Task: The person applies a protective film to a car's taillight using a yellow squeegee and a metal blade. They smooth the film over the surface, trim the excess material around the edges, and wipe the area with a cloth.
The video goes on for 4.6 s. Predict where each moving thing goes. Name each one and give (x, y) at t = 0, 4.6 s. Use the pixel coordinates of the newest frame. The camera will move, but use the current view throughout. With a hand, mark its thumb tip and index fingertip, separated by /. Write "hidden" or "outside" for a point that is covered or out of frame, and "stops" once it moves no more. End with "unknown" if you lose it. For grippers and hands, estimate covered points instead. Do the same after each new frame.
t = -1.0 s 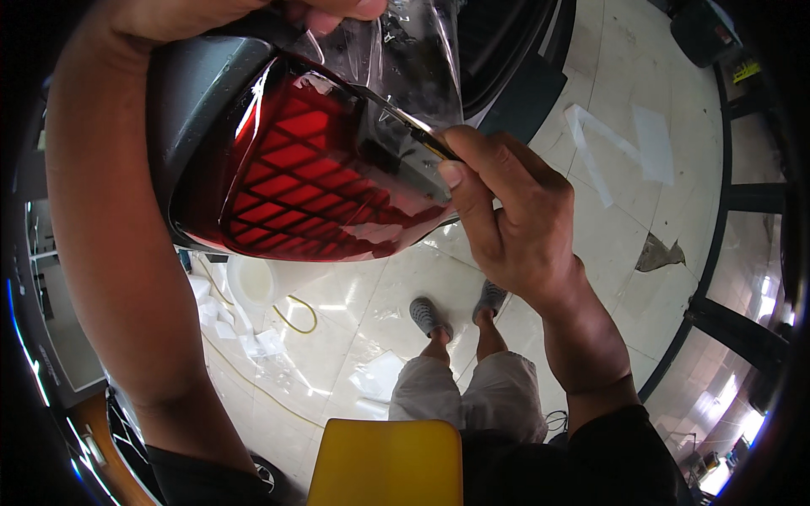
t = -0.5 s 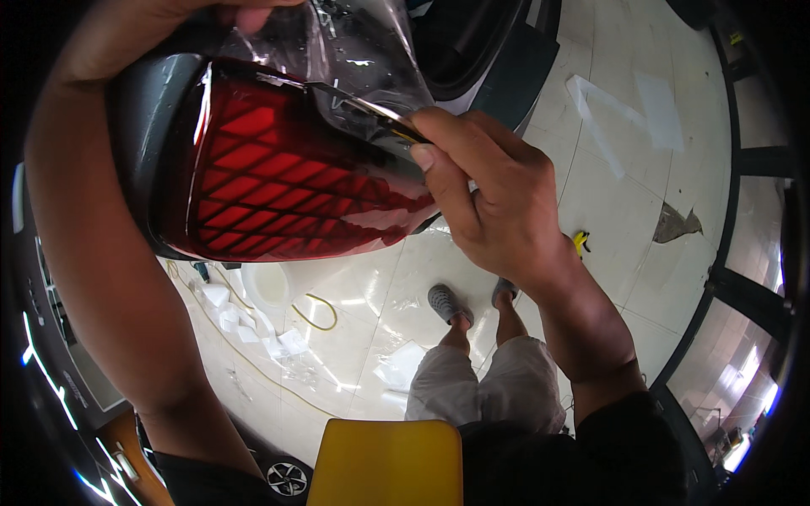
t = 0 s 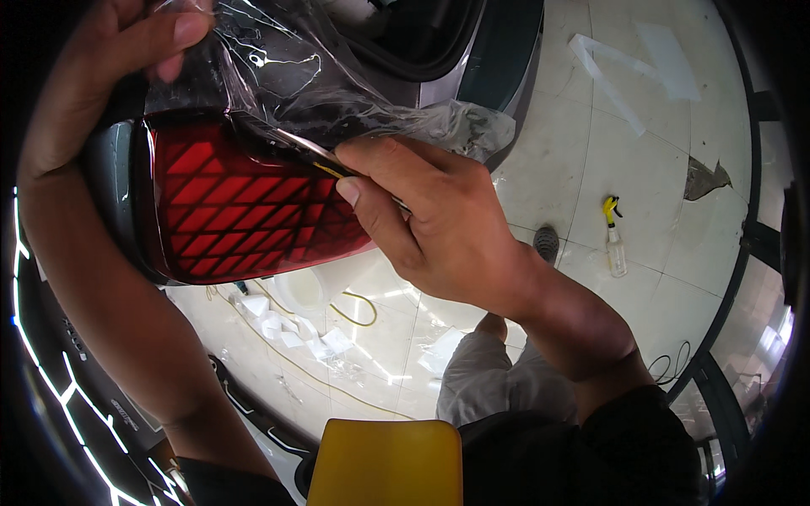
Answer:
metal utility knife with yellow slider: (329, 167) (428, 170)
clear excess protective film: (297, 73) (423, 123)
left hand: (188, 35)/(172, 42) (185, 284)/(146, 273)
right hand: (351, 189)/(343, 159) (453, 175)/(437, 153)

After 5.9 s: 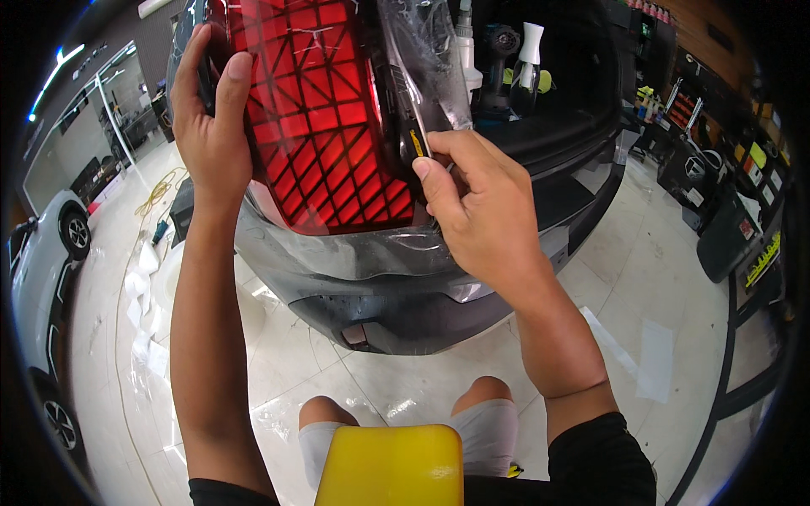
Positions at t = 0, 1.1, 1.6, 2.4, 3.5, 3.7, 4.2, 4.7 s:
metal utility knife with yellow slider: (416, 142) (429, 184) (406, 126) (409, 128) (424, 174) (429, 186) (432, 202) (435, 214)
right hand: (424, 165)/(427, 152) (437, 206)/(442, 191) (408, 151)/(421, 138) (408, 151)/(420, 141) (426, 197)/(435, 186) (430, 209)/(437, 197) (437, 220)/(440, 212) (445, 234)/(449, 221)

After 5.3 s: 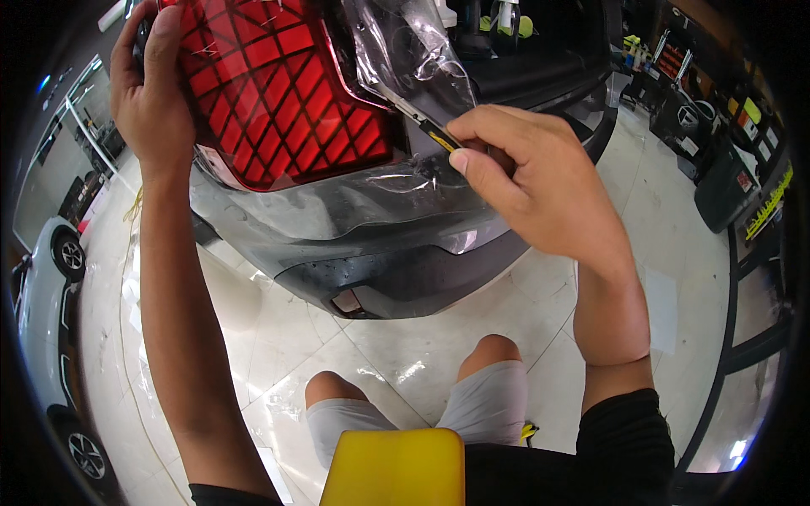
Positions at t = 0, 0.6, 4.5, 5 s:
metal utility knife with yellow slider: (438, 135) (459, 124) (358, 200) (453, 233)
right hand: (467, 156)/(461, 135) (492, 135)/(482, 116) (344, 206)/(356, 209) (445, 234)/(442, 220)

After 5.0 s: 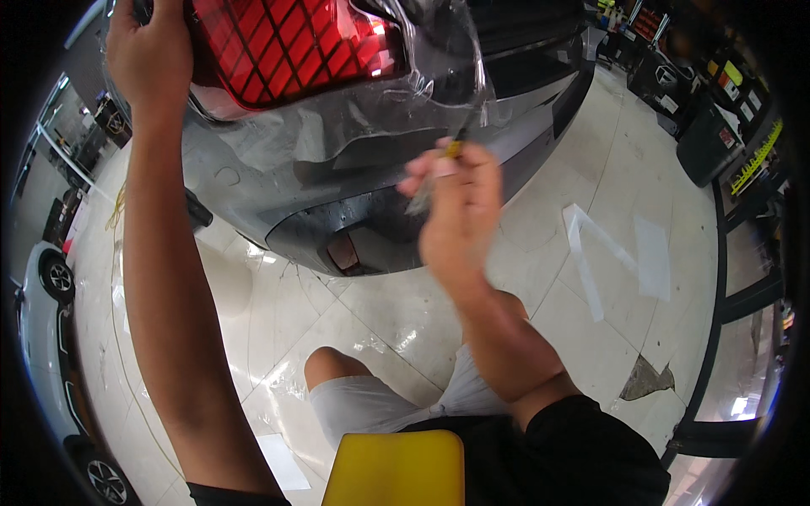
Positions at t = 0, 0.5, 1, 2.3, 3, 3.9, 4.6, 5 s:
metal utility knife with yellow slider: (452, 151) (462, 62) (439, 47) hidden hidden hidden hidden hidden
clear excess protective film: (443, 57) outside outside (690, 230) hidden hidden hidden hidden
yellow squeegee: (395, 468) (395, 468) (395, 468) (395, 468) (395, 468) (372, 194) (306, 179) (374, 206)
right hand: (444, 150)/(439, 140) (431, 77)/(438, 65) (423, 55)/(429, 58) (679, 253)/(693, 252) unknown

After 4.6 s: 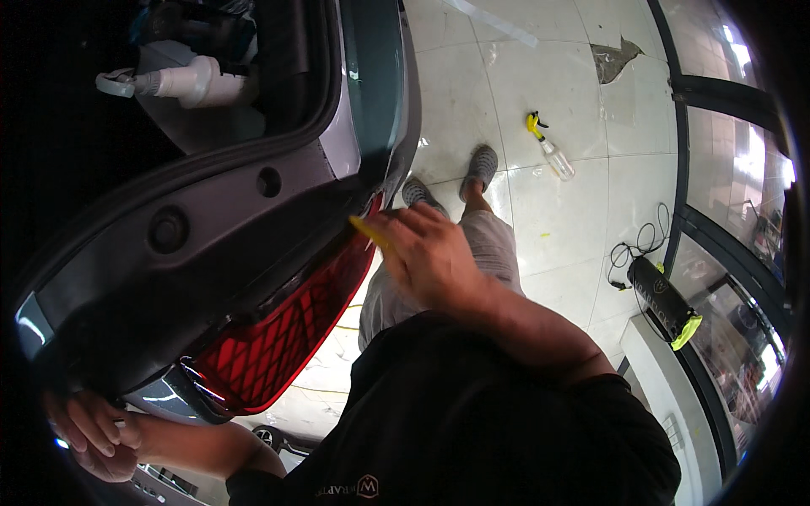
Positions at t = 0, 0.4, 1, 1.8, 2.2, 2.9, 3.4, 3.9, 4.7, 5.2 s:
metal utility knife with yellow slider: (116, 421) (117, 422) hidden (351, 294) (475, 235) hidden hidden hidden hidden (635, 245)
yellow squeegee: (371, 233) (398, 199) (378, 221) (508, 175) (501, 208) (467, 163) (484, 191) (532, 240) (595, 253) (607, 238)
right hand: (390, 235)/(375, 211) (393, 219)/(391, 199) (392, 220)/(382, 199) (532, 195)/(517, 170) (519, 228)/(492, 215) (410, 48)/(405, 49) (426, 73)/(419, 79) (428, 220)/(420, 219) (477, 359)/(468, 357) (642, 350)/(640, 350)

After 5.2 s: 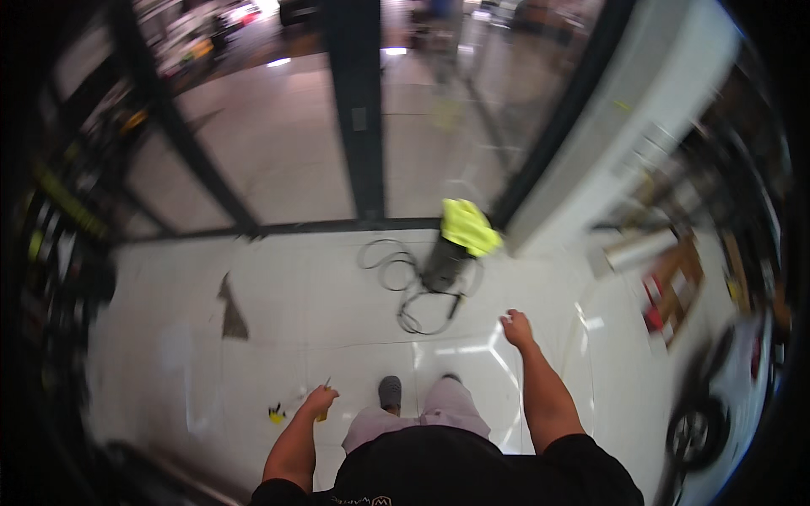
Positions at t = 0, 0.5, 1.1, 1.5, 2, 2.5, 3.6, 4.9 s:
metal utility knife with yellow slider: (325, 386) (388, 470) outside outside outside outside outside outside
yellow squeegee: (321, 412) (410, 486) outside outside outside outside outside outside
neon yellow-green cloth: (468, 226) (475, 228) outside outside hidden outside outside outside
left hand: (337, 394)/(328, 392) (404, 465)/(401, 469) outside/(333, 495) outside outside outside outside outside
right hand: (502, 320)/(509, 314) (482, 235)/(485, 235) (327, 498)/(321, 496) outside unknown

